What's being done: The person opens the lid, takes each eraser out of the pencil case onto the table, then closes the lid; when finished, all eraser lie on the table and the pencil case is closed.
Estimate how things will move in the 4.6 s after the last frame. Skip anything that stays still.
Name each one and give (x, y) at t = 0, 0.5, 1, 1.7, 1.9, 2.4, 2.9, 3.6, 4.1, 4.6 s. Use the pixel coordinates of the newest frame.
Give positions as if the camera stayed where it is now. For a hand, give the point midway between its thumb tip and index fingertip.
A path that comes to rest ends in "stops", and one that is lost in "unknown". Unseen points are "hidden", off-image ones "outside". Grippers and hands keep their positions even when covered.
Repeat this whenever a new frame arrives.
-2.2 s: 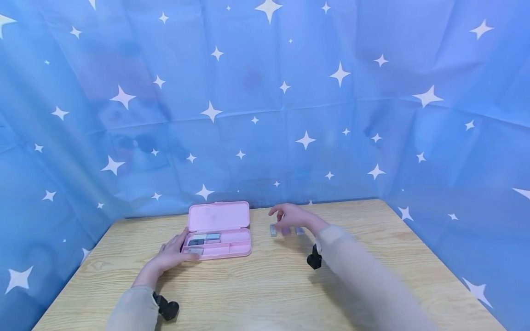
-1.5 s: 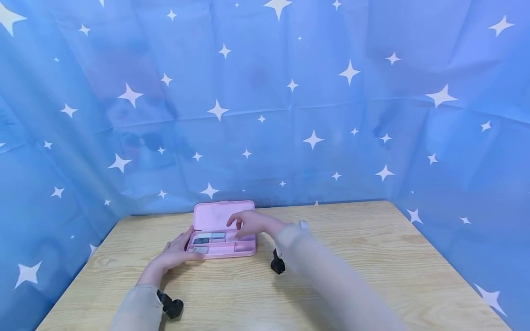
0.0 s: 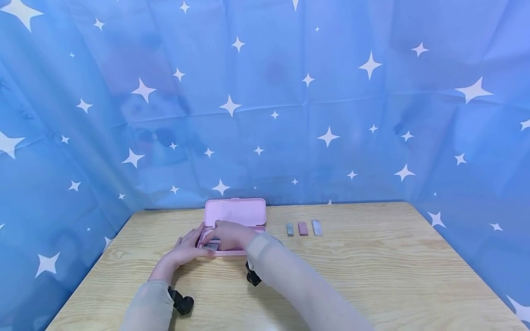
light gray eraser: (212, 246) (214, 246) (220, 238) (234, 232) (238, 225) (250, 223) (255, 227) (278, 227) (295, 225) (314, 221)
right hand: (216, 248) (217, 249) (225, 240) (240, 232) (244, 228) (256, 225) (262, 229) (284, 230) (301, 227) (320, 224)

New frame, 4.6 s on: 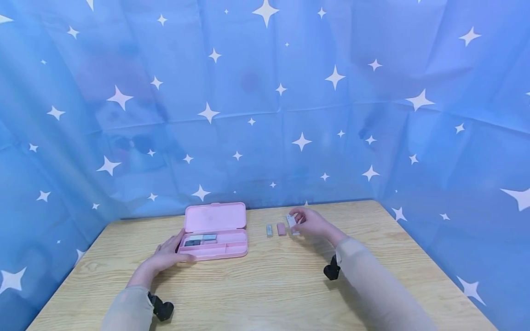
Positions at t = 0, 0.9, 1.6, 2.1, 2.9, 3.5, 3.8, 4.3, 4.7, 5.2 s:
light gray eraser: (291, 221) (307, 224) stops
right hand: (297, 223) (314, 225) (314, 227) (314, 227) (281, 220) (242, 222) (231, 229) (221, 237) (218, 240) (217, 241)

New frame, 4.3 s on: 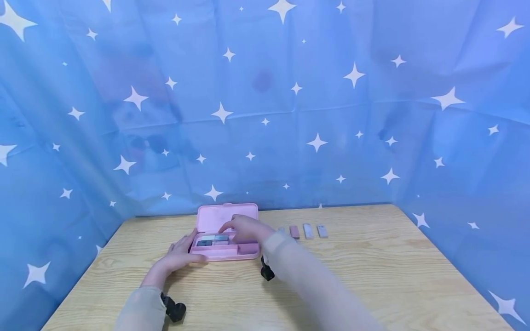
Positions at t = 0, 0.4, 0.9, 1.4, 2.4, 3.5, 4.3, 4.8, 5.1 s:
lilac eraser: (220, 243) (220, 243) (222, 242) (223, 241) (235, 228) (258, 226) (281, 232) (283, 242) (283, 245)
right hand: (233, 239) (230, 241) (229, 242) (229, 242) (243, 229) (266, 227) (288, 234) (291, 244) (291, 247)

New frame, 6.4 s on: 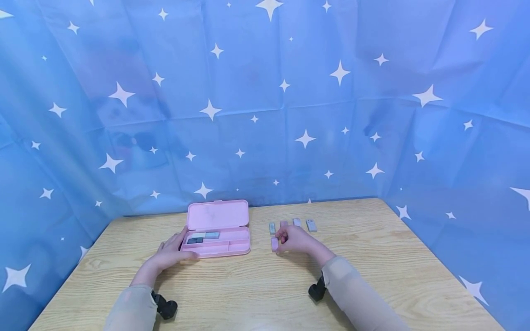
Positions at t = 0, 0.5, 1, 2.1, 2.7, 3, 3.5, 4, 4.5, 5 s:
light blue eraser: (212, 234) (212, 234) (212, 234) (212, 234) (212, 234) (212, 235) (213, 236) (217, 235) (222, 226) (228, 227)
right hand: (282, 246) (281, 239) (255, 227) (219, 235) (219, 235) (220, 236) (220, 236) (223, 235) (228, 227) (234, 229)

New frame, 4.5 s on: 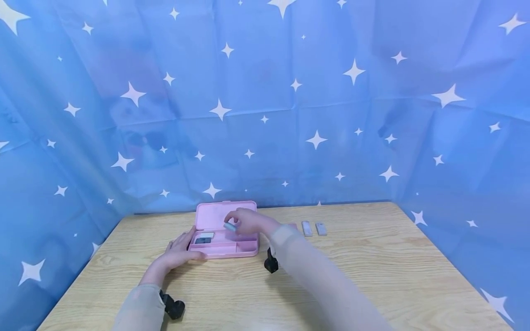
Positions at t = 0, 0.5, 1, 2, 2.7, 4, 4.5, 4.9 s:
light blue eraser: (230, 227) (237, 229) (244, 229) (261, 230) (284, 230) (296, 241) stops
right hand: (236, 228) (242, 230) (249, 230) (265, 232) (290, 232) (302, 242) (303, 246) (302, 247)

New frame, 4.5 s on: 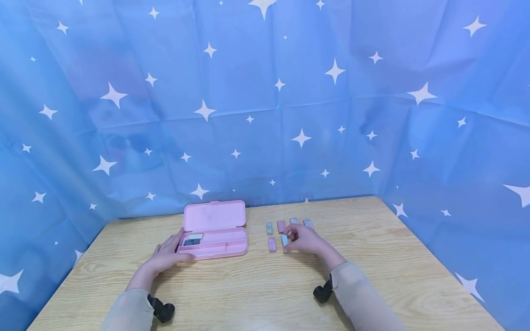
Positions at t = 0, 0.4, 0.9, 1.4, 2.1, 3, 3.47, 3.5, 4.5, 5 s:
pale greenish-white eraser: (195, 236) (195, 236) (195, 236) (195, 236) (195, 236) (195, 236) (195, 236) (195, 236) (197, 236) (204, 229)
right hand: (290, 243) (290, 244) (291, 245) (291, 244) (256, 230) (210, 234) (203, 238) (203, 237) (205, 235) (208, 232)

